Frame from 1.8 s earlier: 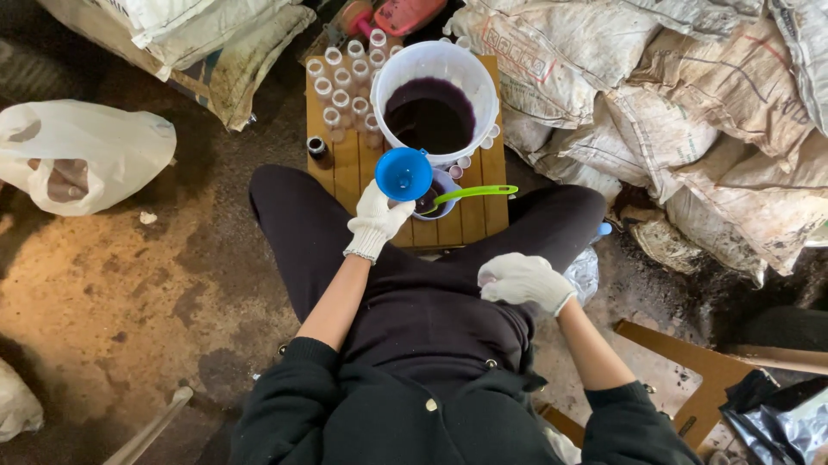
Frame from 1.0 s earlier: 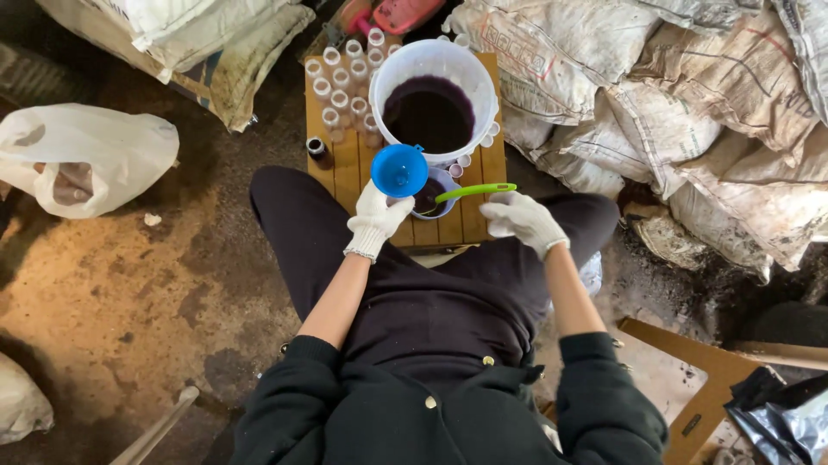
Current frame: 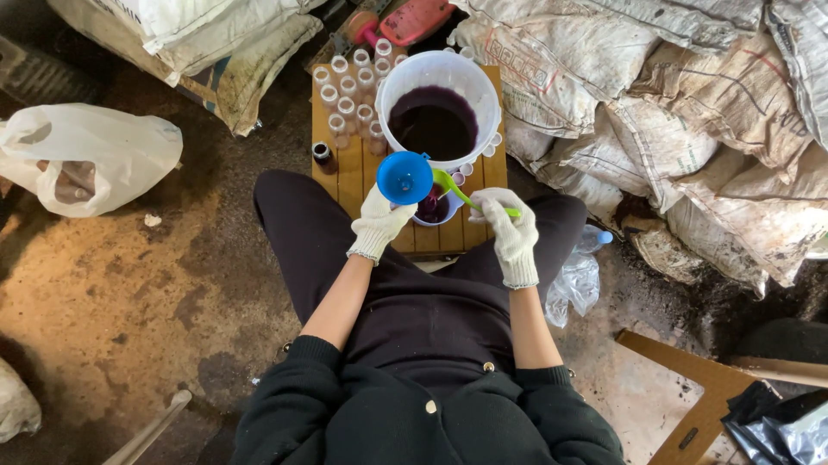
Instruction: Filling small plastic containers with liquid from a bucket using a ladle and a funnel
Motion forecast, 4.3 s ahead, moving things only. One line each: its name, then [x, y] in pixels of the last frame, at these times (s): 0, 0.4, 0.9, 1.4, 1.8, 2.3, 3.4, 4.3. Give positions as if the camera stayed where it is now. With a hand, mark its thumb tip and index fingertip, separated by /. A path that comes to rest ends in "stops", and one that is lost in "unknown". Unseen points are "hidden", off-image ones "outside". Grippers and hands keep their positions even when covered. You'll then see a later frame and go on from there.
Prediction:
right hand: [482, 198]/[473, 199] [456, 208]/[451, 205] [499, 189]/[495, 195] [496, 200]/[491, 204] [477, 206]/[473, 203] [465, 187]/[463, 188] [458, 190]/[459, 193] [448, 202]/[457, 197]

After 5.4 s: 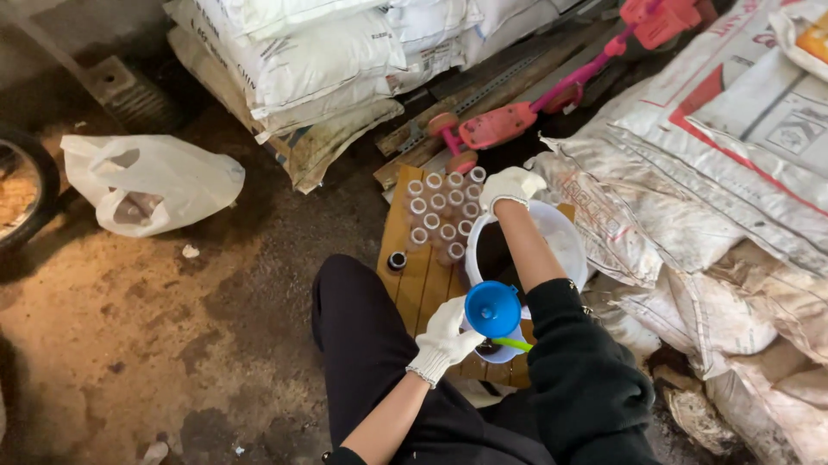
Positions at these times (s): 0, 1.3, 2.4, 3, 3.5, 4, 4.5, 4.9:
blue funnel on a small bottle: [492, 309] [506, 314] [508, 313] [483, 294] [479, 296] [483, 300] [481, 300] [475, 289]
white plastic bucket: [528, 254] [528, 254] [528, 254] [524, 242] [523, 245] [527, 244] [526, 241] [522, 234]
small clear plastic bottle: hidden [473, 203] [444, 272] stops
left hand: [485, 325]/[480, 316] [491, 334]/[492, 324] [490, 330]/[492, 316] [476, 318]/[475, 307] [482, 320]/[472, 309] [484, 322]/[474, 315] [484, 322]/[473, 311] [480, 315]/[466, 298]
right hand: [497, 187]/[511, 184] [500, 172]/[512, 177] [448, 241]/[452, 228] [509, 298]/[510, 301] [507, 298]/[506, 294] [511, 295]/[506, 282] [506, 288]/[497, 268] [515, 297]/[509, 280]

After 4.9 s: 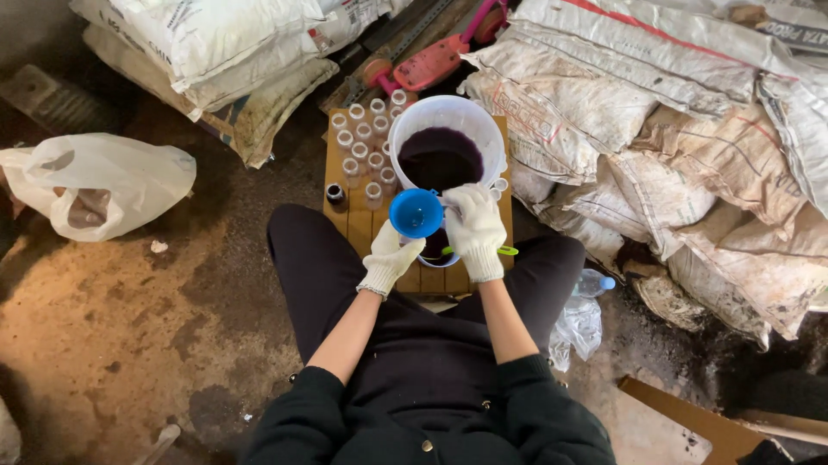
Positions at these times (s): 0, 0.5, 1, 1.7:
small lavender plastic cup: [437, 248] [440, 241] [439, 235] [440, 230]
right hand: [449, 209]/[444, 197] [445, 278]/[438, 267] [446, 270]/[441, 258] [496, 225]/[484, 224]

